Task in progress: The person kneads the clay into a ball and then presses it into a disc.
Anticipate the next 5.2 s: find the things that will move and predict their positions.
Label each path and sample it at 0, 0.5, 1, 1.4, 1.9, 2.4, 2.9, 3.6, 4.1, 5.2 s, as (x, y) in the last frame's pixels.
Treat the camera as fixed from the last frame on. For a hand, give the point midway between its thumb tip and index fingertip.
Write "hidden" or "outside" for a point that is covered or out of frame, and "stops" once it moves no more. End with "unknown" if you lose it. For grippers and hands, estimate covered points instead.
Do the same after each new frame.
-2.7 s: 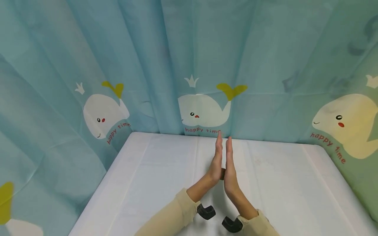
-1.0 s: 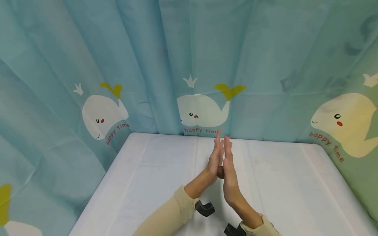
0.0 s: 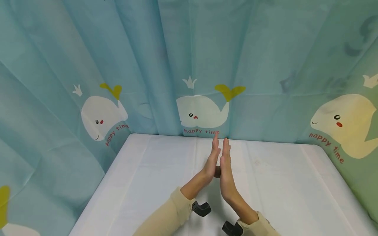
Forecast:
left hand: (217, 137) (216, 137) (220, 138) (221, 143) (215, 142) (215, 139) (219, 142) (218, 139) (221, 142) (221, 144)
right hand: (226, 146) (225, 146) (230, 142) (234, 139) (224, 146) (226, 150) (229, 145) (227, 151) (231, 147) (229, 141)

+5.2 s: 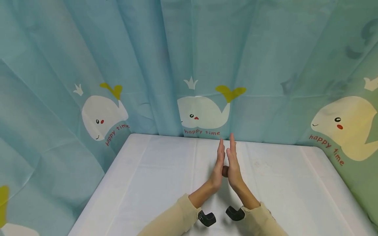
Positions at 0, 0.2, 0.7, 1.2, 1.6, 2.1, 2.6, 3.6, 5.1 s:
brown lump of clay: (226, 172) (226, 172) (224, 172) (227, 172) (230, 172) (236, 170) hidden hidden hidden
left hand: (221, 145) (220, 145) (219, 144) (222, 145) (220, 147) (209, 147) (200, 147) (189, 142) (188, 139)
right hand: (230, 142) (231, 143) (230, 144) (235, 144) (238, 145) (233, 146) (252, 140) (253, 146) (248, 148)

